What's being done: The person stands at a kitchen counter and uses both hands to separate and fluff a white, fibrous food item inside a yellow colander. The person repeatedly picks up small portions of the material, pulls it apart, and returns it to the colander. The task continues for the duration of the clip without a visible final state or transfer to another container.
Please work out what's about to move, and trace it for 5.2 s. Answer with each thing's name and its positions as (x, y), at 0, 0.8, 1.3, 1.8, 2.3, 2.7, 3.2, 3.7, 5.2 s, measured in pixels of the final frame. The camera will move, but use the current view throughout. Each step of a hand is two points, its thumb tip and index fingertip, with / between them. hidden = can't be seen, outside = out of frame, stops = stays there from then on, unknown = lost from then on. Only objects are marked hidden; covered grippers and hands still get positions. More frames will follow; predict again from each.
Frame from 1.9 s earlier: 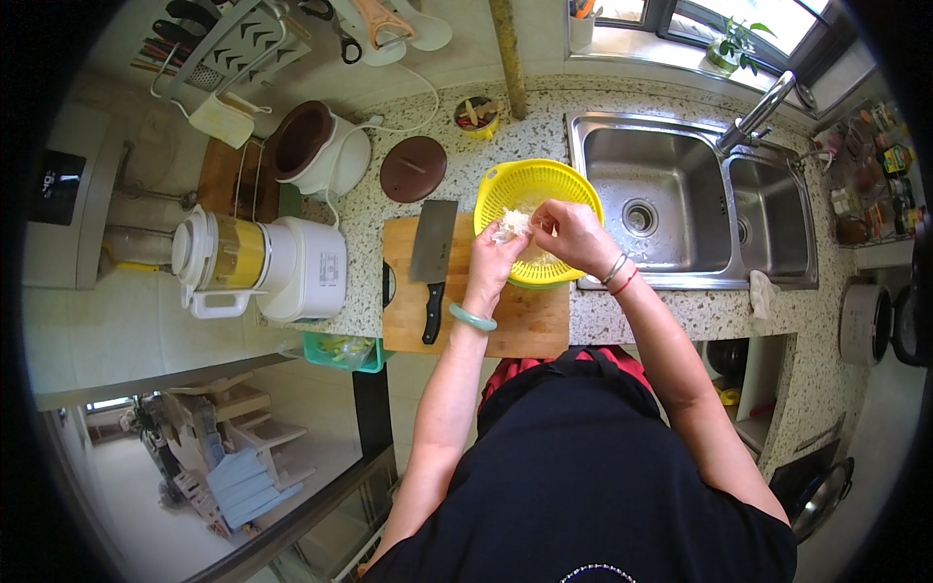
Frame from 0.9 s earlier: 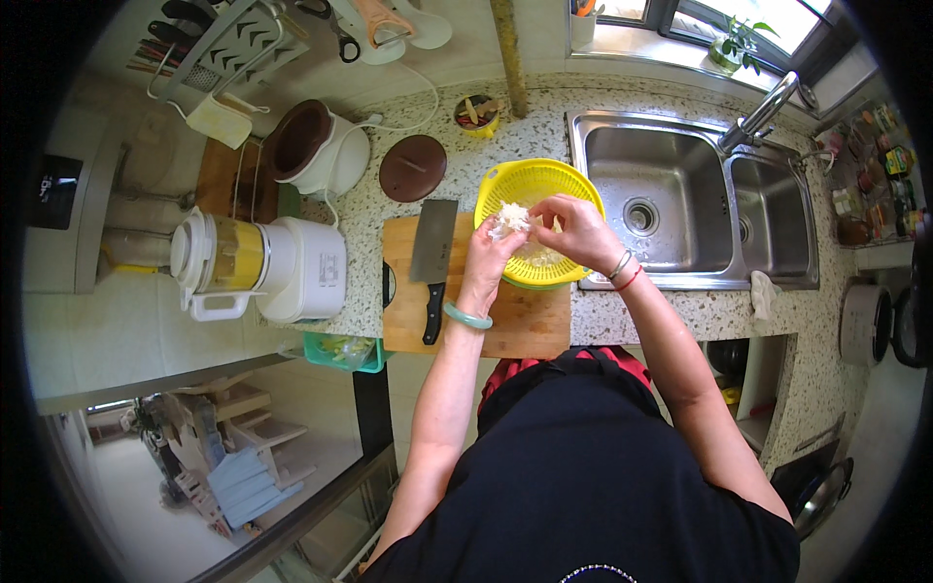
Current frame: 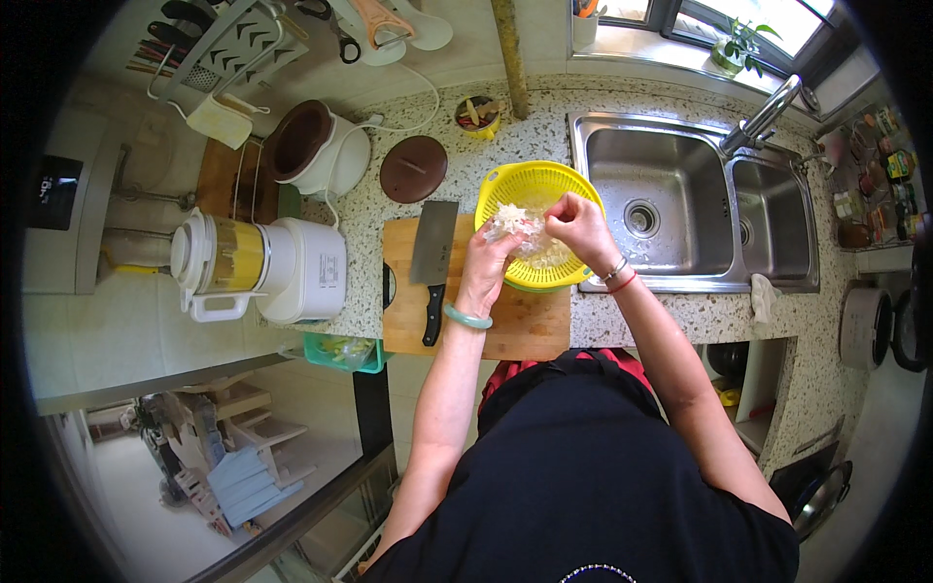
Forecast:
left hand: (523, 233)/(521, 213) (525, 231)/(517, 211) (519, 233)/(514, 210) (522, 228)/(519, 209) (519, 224)/(513, 209) (529, 228)/(519, 208) (514, 217)/(523, 210) stops
right hand: (547, 220)/(550, 218) (538, 225)/(545, 221) (547, 214)/(548, 203) (533, 224)/(540, 217) (539, 212)/(548, 205) (530, 219)/(538, 214) (530, 223)/(540, 219) (536, 216)/(541, 211) (529, 221)/(534, 209)

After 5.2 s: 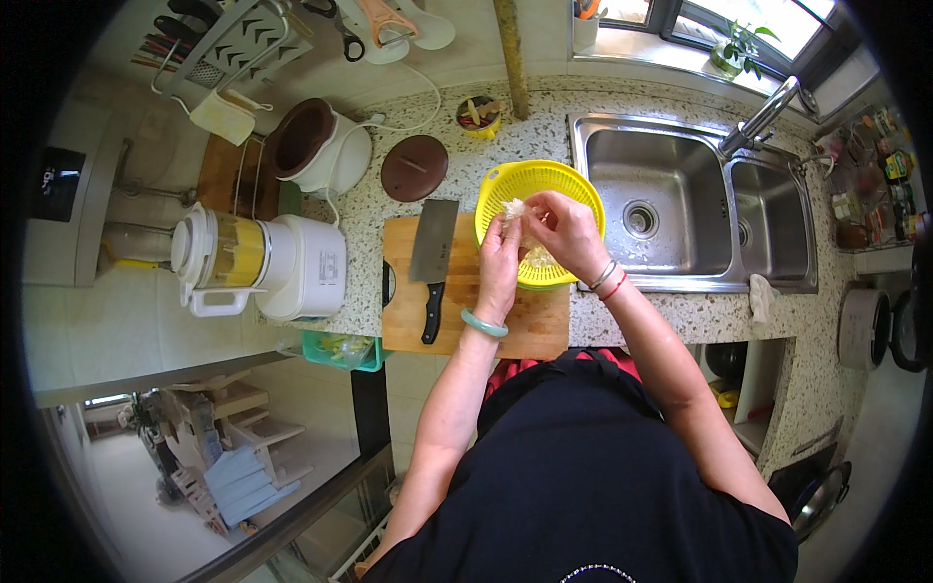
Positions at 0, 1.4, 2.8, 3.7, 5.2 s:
right hand: (529, 218)/(534, 206) (536, 219)/(538, 206) (536, 219)/(536, 210) (547, 215)/(550, 216) (545, 218)/(549, 212)

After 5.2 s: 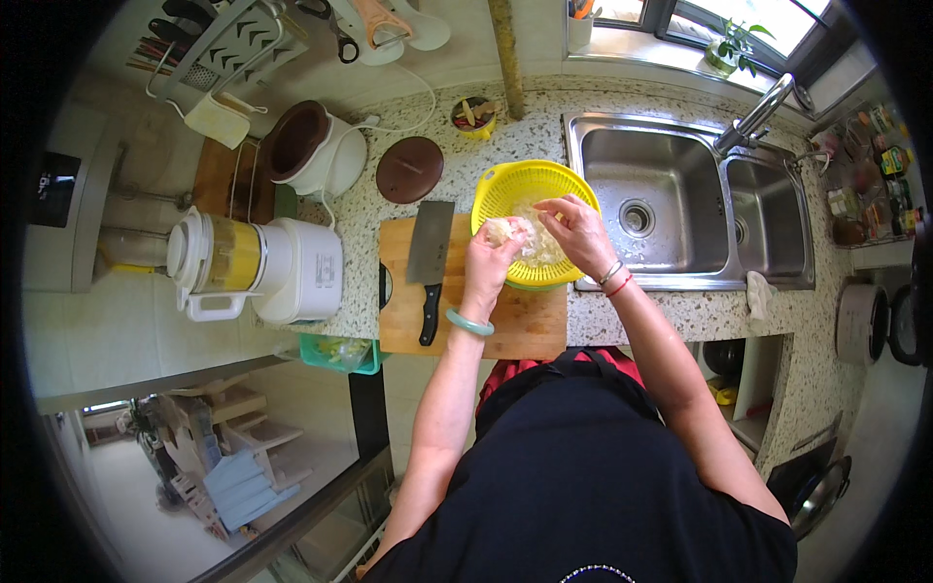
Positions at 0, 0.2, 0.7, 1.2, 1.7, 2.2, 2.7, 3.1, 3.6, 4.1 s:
left hand: (523, 231)/(519, 221) (525, 228)/(521, 220) (527, 228)/(526, 223) (500, 215)/(514, 209) (516, 222)/(524, 210) (517, 226)/(523, 213) (523, 227)/(525, 214) (525, 226)/(526, 216) (519, 225)/(523, 213) (528, 222)/(526, 212)

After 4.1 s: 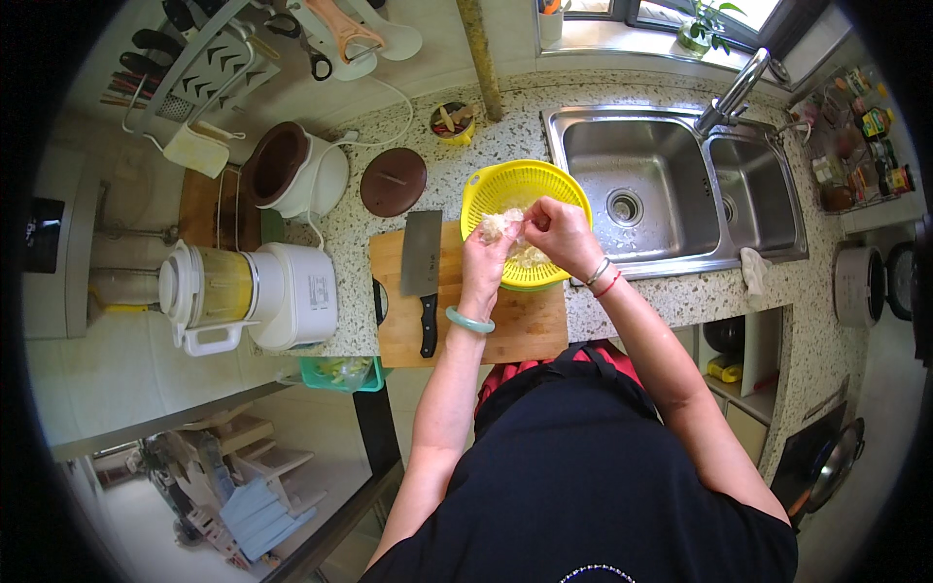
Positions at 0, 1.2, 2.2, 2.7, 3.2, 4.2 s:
clump of white snow fungus: (500, 226) (508, 222) (482, 229) (667, 310) (745, 496) (798, 499)
left hand: (517, 224)/(515, 213) (503, 210)/(515, 200) (475, 226)/(488, 212) (657, 305)/(680, 288) (750, 493)/(762, 483) (804, 497)/(807, 491)
right hand: (525, 225)/(532, 220) (560, 208)/(545, 205) (579, 213)/(550, 208) (730, 351)/(723, 324) (747, 532)/(761, 511) (791, 532)/(802, 516)

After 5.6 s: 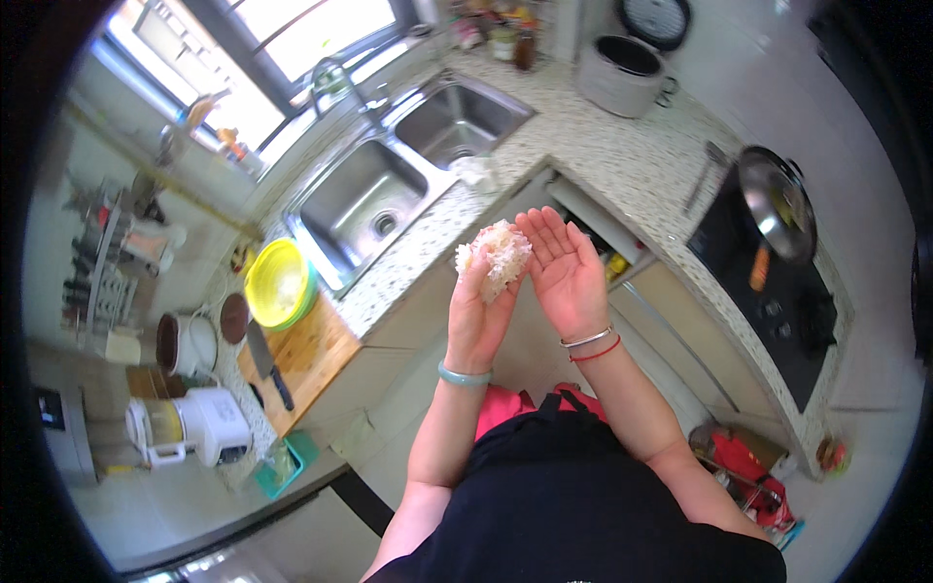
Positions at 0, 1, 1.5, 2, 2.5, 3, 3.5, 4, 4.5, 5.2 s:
clump of white snow fungus: (496, 257) (277, 309) (275, 292) (271, 293) (263, 292) (268, 291) (248, 300) (256, 306) (264, 298) (265, 296)
left hand: (481, 255)/(490, 229) (266, 316)/(268, 303) (266, 294)/(268, 286) (267, 298)/(268, 290) (259, 290)/(263, 283) (261, 290)/(263, 283) (241, 303)/(245, 295) (249, 310)/(252, 302) (257, 295)/(260, 288) (268, 286)/(270, 283)
right hand: (575, 227)/(545, 210) (288, 254)/(275, 264) (277, 277)/(280, 277) (273, 273)/(274, 275) (269, 277)/(269, 275) (277, 269)/(277, 270) (299, 278)/(285, 268) (291, 283)/(288, 282) (266, 270)/(274, 276) (266, 275)/(270, 275)

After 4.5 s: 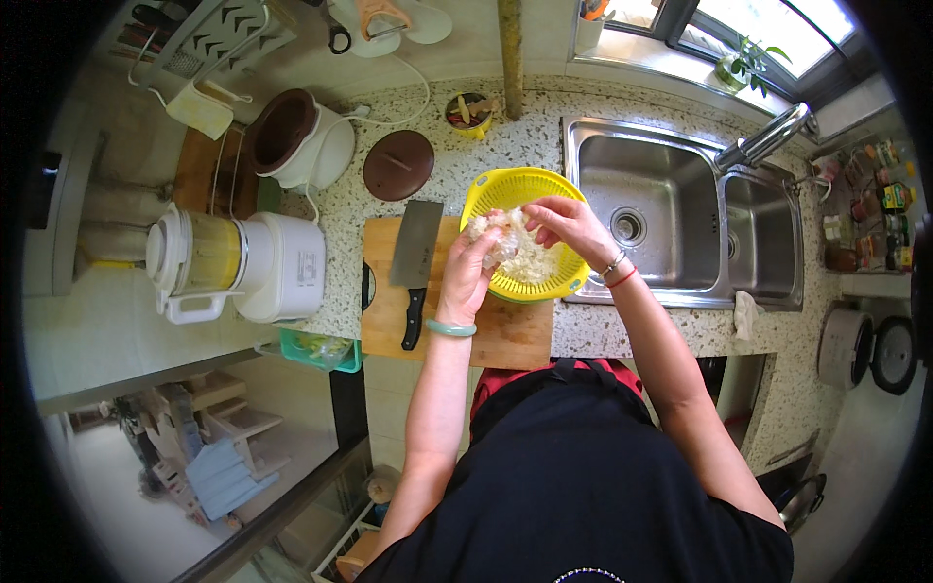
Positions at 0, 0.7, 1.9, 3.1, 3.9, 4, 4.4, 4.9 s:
left hand: (494, 230)/(498, 213) (516, 230)/(514, 218) stops

